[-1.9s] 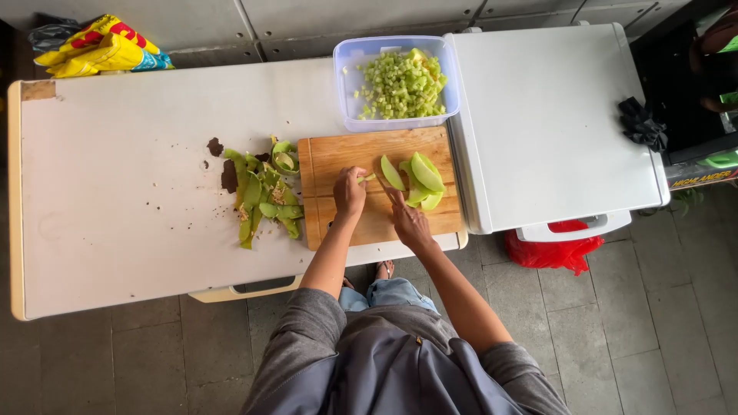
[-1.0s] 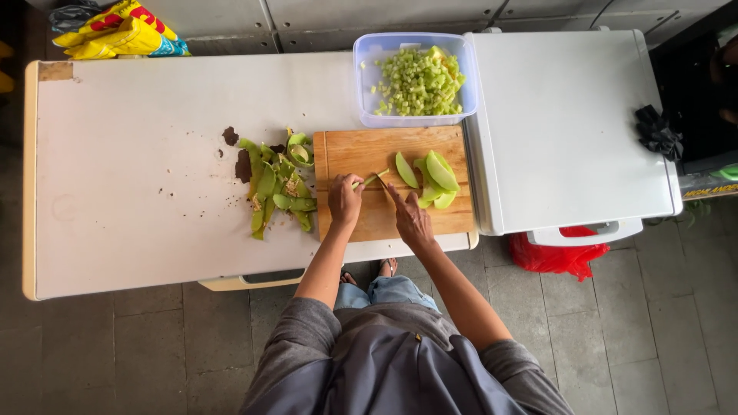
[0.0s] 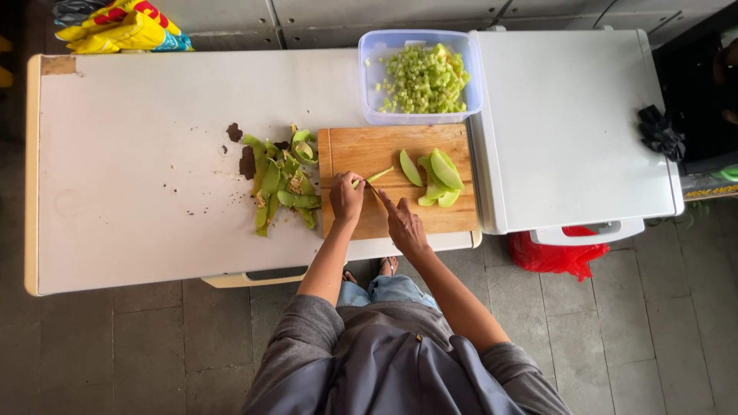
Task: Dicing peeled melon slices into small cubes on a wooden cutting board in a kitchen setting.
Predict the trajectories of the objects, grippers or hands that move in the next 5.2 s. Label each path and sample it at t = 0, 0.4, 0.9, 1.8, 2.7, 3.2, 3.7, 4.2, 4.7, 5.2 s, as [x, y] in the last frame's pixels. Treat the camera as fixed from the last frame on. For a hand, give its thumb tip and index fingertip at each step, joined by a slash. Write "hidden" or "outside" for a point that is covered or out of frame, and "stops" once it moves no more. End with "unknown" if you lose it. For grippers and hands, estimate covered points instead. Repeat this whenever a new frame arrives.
kitchen knife: [376, 194] [377, 192] [384, 179] [377, 187] [372, 190] [372, 188] [380, 183] [406, 178] [411, 172] [424, 158]
thin melon strips: [374, 178] [379, 174] [370, 174] [367, 174] [365, 174] [366, 174] [375, 171] [390, 164] [393, 163] [383, 162]
left hand: [363, 182]/[360, 181] [348, 169]/[347, 162] [371, 184]/[369, 167] [361, 182]/[360, 182] [359, 183]/[357, 186] [358, 183]/[355, 185] [358, 182]/[357, 181] [385, 171]/[381, 170] [381, 160]/[377, 158] [407, 169]/[392, 156]
right hand: [394, 216]/[380, 189] [391, 209]/[378, 190] [399, 201]/[388, 178] [394, 208]/[377, 183] [390, 210]/[373, 186] [387, 208]/[374, 186] [392, 203]/[381, 180] [412, 198]/[409, 178] [405, 183]/[412, 165] [404, 175]/[421, 175]

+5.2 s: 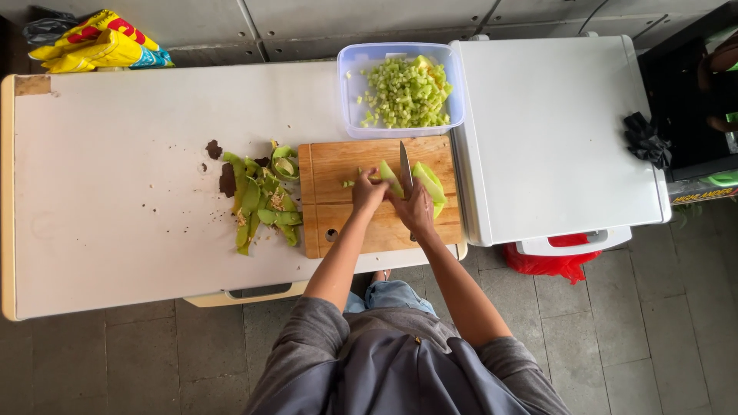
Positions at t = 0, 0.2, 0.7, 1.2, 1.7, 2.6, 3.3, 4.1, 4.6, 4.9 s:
kitchen knife: [406, 173] [379, 188] [381, 192] [371, 197] [365, 196] [372, 209] [365, 196] [366, 202] [369, 207] [364, 202]
thin melon strips: [352, 183] [352, 183] [378, 179] stops
peeled melon slice: [390, 176] [348, 160] [354, 187] [358, 193] [361, 192] [363, 190] stops
left hand: [390, 183]/[375, 169] [348, 162]/[341, 156] [349, 192]/[351, 185] [359, 210]/[353, 184] [368, 207]/[352, 177] [366, 206]/[352, 177] [363, 200]/[354, 178] [362, 200]/[354, 181] [364, 202]/[357, 183] [370, 204]/[359, 183]
right hand: [386, 191]/[403, 190] [385, 203]/[387, 198] [388, 209]/[389, 202] [377, 213]/[377, 205] [378, 217]/[366, 197] [383, 234]/[376, 216] [375, 212]/[363, 194] [378, 222]/[367, 202] [381, 230]/[371, 209] [371, 219]/[362, 201]

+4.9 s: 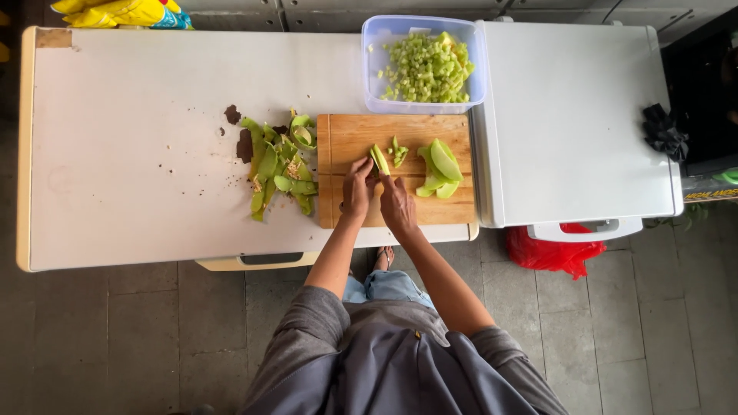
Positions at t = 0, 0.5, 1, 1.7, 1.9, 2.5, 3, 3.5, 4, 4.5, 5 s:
kitchen knife: [382, 175] [387, 186] [382, 177] [386, 177] [393, 176] [401, 170] [395, 174] [386, 173] [382, 173] [378, 174] [375, 174]
left hand: [386, 178]/[377, 157] [377, 179]/[372, 156] [376, 173]/[378, 160] [373, 164]/[374, 162] [372, 160]/[373, 146] [364, 175]/[370, 144] [358, 174]/[352, 149] [363, 170]/[366, 154] [365, 171]/[367, 159] [364, 173]/[365, 162] [362, 172]/[361, 163]
right hand: [387, 193]/[379, 174] [397, 208]/[389, 189] [391, 197]/[381, 176] [394, 197]/[383, 176] [401, 200]/[393, 178] [412, 192]/[403, 173] [404, 195]/[395, 177] [399, 195]/[387, 176] [394, 197]/[383, 176] [392, 196]/[381, 178] [388, 195]/[378, 177]

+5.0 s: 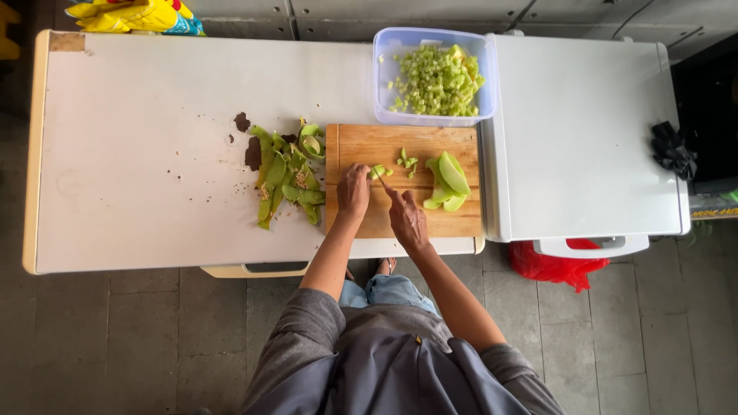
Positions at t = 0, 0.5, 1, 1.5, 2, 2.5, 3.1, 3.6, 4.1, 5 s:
kitchen knife: [383, 184] [378, 184] [372, 185] [370, 184] [364, 193] [360, 197] [410, 187] [410, 188] [425, 195] [391, 182]
peeled melon slice: [378, 172] [376, 171] [376, 172] [372, 173] [371, 175] [370, 175] [401, 167] stops
peeled melon slice: [454, 173] [454, 173] [454, 173] [454, 173] [454, 173] [454, 173] [454, 173] [454, 173] [452, 173] [388, 156]
left hand: [369, 182]/[369, 172] [367, 182]/[364, 174] [364, 183]/[361, 176] [360, 186]/[357, 178] [356, 188]/[352, 183] [352, 189]/[350, 187] [384, 181]/[382, 173] [406, 165]/[409, 156] [440, 173]/[449, 173] [367, 159]/[373, 152]
right hand: [395, 206]/[385, 188] [393, 206]/[383, 188] [386, 208]/[376, 187] [382, 208]/[373, 187] [377, 215]/[367, 195] [374, 217]/[364, 198] [417, 217]/[413, 194] [417, 209]/[410, 188] [425, 214]/[421, 197] [399, 199]/[397, 190]

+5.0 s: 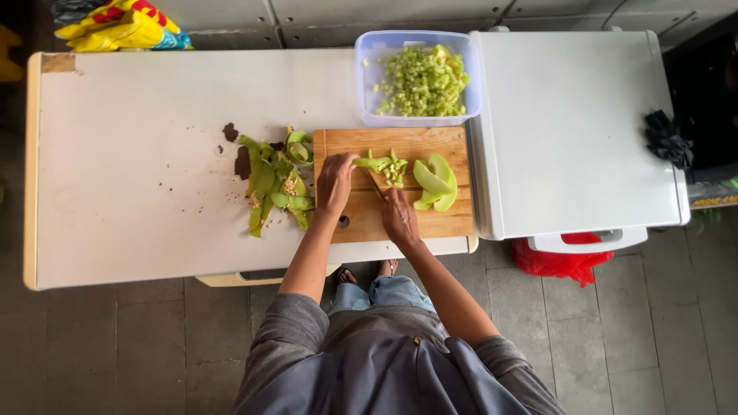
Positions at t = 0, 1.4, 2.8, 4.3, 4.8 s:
kitchen knife: [378, 188] [360, 184] [366, 204] [362, 201] [359, 206]
peeled melon slice: [370, 163] [355, 188] stops
left hand: [352, 166]/[357, 159] [364, 204]/[347, 171] [363, 199]/[344, 171] [353, 187]/[348, 183] [352, 187]/[347, 183]
right hand: [387, 204]/[385, 195] [373, 206]/[361, 189] [379, 228]/[369, 207] [372, 220]/[361, 200] [369, 227]/[359, 207]

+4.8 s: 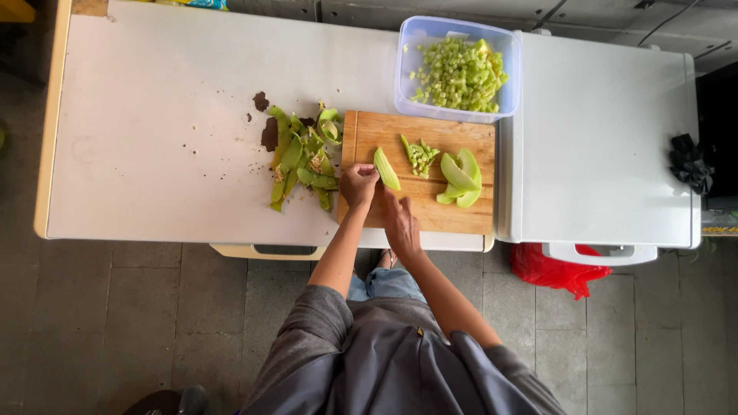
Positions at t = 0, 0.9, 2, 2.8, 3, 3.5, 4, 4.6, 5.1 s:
kitchen knife: [385, 191] [413, 167] [396, 177] [387, 172] [388, 179] [384, 181] [378, 181] stops
left hand: [377, 172]/[373, 167] [373, 185]/[384, 151] [381, 175]/[382, 159] [376, 177]/[375, 161] [375, 178]/[372, 162] stops
right hand: [392, 214]/[385, 192] [421, 193]/[414, 177] [407, 194]/[398, 177] [396, 195]/[389, 175] [397, 202]/[389, 183] [393, 200]/[386, 184] [387, 198]/[381, 187] stops

